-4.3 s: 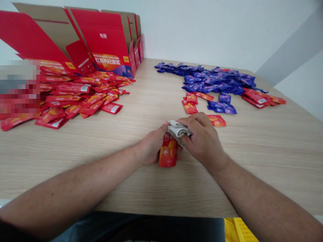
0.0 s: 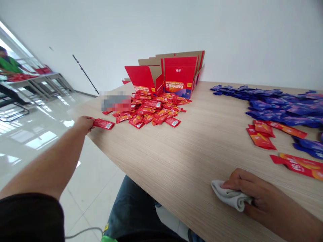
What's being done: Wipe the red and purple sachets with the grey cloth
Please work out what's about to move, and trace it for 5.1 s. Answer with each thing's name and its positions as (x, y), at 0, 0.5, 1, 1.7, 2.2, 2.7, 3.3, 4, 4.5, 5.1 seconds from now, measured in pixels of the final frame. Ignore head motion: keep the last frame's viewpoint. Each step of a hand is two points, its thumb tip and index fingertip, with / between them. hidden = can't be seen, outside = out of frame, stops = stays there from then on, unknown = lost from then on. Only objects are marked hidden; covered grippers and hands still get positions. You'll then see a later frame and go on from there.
grey cloth: (230, 196) (230, 195) (228, 193) (221, 188) (220, 185) (220, 187) (230, 201) (226, 188) (230, 189) (258, 155)
red sachet: (103, 124) (110, 119) (114, 118) hidden hidden hidden hidden hidden hidden hidden
red sachet: (300, 166) (300, 166) (300, 166) (300, 166) (307, 164) (307, 168) (246, 151) (228, 161) (229, 163) (237, 171)
left hand: (97, 121)/(96, 121) (106, 114)/(103, 113) unknown
right hand: (237, 200)/(222, 193) (236, 199)/(223, 193) (233, 196)/(219, 189) (227, 194)/(215, 184) (223, 192)/(216, 185) (223, 193)/(215, 185) (234, 206)/(224, 199) (232, 188)/(223, 183) (232, 187)/(224, 183) (256, 156)/(253, 149)

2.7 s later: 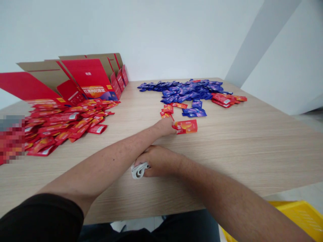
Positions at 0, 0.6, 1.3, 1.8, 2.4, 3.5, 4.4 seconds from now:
grey cloth: (139, 170) (140, 177) (143, 168) (144, 167) (158, 131) (161, 131) (155, 135)
red sachet: (186, 127) (144, 133) (144, 145) (144, 147) (151, 150) (146, 140) (155, 153)
left hand: (177, 132)/(172, 131) (139, 128)/(135, 129) (144, 136)/(141, 135) (145, 138)/(141, 136) (150, 146)/(153, 138) (144, 132)/(142, 132) (150, 139)/(146, 140)
right hand: (141, 173)/(136, 171) (143, 179)/(136, 179) (146, 165)/(140, 165) (145, 164)/(139, 165) (157, 133)/(154, 128) (156, 130)/(157, 125) (157, 136)/(151, 132)

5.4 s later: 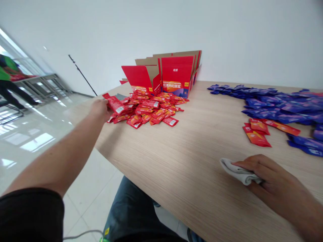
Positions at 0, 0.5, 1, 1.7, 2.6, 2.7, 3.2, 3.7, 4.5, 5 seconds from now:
grey cloth: (239, 172) (237, 172) (234, 173) (227, 175) (228, 175) (227, 176) (228, 173) (227, 175) (231, 177) (257, 164)
red sachet: (259, 126) (259, 126) (259, 126) (259, 126) (238, 136) (233, 137) (223, 138) (234, 132) (199, 132) (215, 146)
red sachet: (256, 138) (256, 138) (256, 138) (256, 138) (235, 150) (233, 152) (232, 145) stops
right hand: (243, 173)/(230, 164) (246, 174)/(231, 164) (241, 176)/(228, 167) (233, 181)/(222, 170) (232, 181)/(222, 172) (232, 180)/(223, 172) (232, 180)/(224, 173) (232, 180)/(222, 172) (236, 182)/(225, 174) (254, 169)/(250, 160)

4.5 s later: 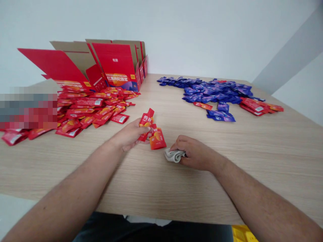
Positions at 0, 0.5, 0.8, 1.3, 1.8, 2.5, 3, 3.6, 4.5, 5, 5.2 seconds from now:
grey cloth: (174, 155) (183, 139) (171, 147) (181, 138) (190, 131) (186, 133) (173, 156) (166, 162) (162, 170) (191, 129) (188, 131)
red sachet: (146, 124) (159, 133) (167, 140) (170, 148) (172, 150) (171, 149) (166, 139) (167, 143) (165, 143) (169, 152) (155, 136)
left hand: (153, 130)/(152, 124) (156, 123)/(168, 128) (164, 130)/(176, 136) (167, 133)/(178, 138) (170, 136)/(181, 143) (170, 134)/(180, 142) (167, 135)/(175, 137) (167, 134)/(166, 137) (162, 133)/(162, 135) (169, 136)/(167, 140) (155, 123)/(154, 127)
right hand: (178, 158)/(170, 155) (182, 144)/(178, 138) (175, 151)/(169, 146) (181, 142)/(177, 135) (188, 135)/(183, 127) (186, 135)/(182, 128) (173, 159)/(168, 151) (168, 161)/(164, 160) (166, 166)/(162, 167) (189, 130)/(187, 124) (188, 132)/(185, 126)

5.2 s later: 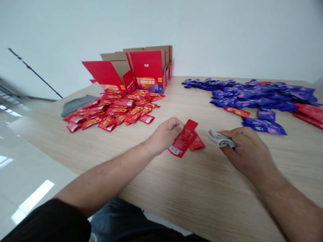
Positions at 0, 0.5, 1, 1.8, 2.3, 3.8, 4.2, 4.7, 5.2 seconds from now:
grey cloth: (221, 139) (218, 142) (216, 143) (218, 140) (219, 138) (204, 146) (213, 138) (201, 150) (220, 136)
red sachet: (183, 140) (116, 107) (107, 125) stops
red sachet: (197, 143) (197, 143) (197, 143) (197, 143) (199, 141) (208, 136) (208, 143) (209, 136) (211, 148)
left hand: (184, 127)/(183, 130) (101, 104)/(103, 104) (105, 122)/(105, 125) (147, 129)/(145, 127) (204, 140)/(191, 123) (200, 133)/(199, 133) (203, 134)/(200, 133) (202, 134)/(199, 133) (208, 138)/(205, 136)
right hand: (221, 140)/(216, 133) (218, 144)/(211, 137) (216, 145)/(210, 139) (217, 141)/(213, 135) (216, 139)/(214, 133) (206, 149)/(202, 143) (212, 144)/(208, 137) (206, 152)/(200, 146) (218, 139)/(215, 134)

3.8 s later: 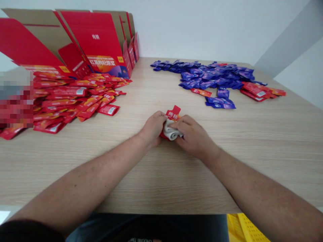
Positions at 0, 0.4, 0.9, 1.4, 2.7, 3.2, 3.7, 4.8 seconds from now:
grey cloth: (172, 130) (179, 122) (169, 135) (185, 118) (179, 136) (191, 114) (171, 138) (198, 109)
red sachet: (171, 120) (171, 127) (172, 120) (174, 132) (169, 124) (177, 131) (173, 121) (174, 131)
left hand: (168, 119)/(166, 118) (170, 119)/(167, 119) (169, 119)/(166, 119) (175, 122)/(171, 121) (170, 116)/(172, 113) (175, 119)/(172, 120) (169, 117)/(166, 116) (173, 120)/(170, 119)
right hand: (174, 133)/(169, 128) (179, 127)/(174, 121) (173, 136)/(167, 131) (184, 122)/(180, 117) (181, 138)/(173, 136) (190, 116)/(188, 110) (175, 139)/(168, 135) (194, 112)/(191, 106)

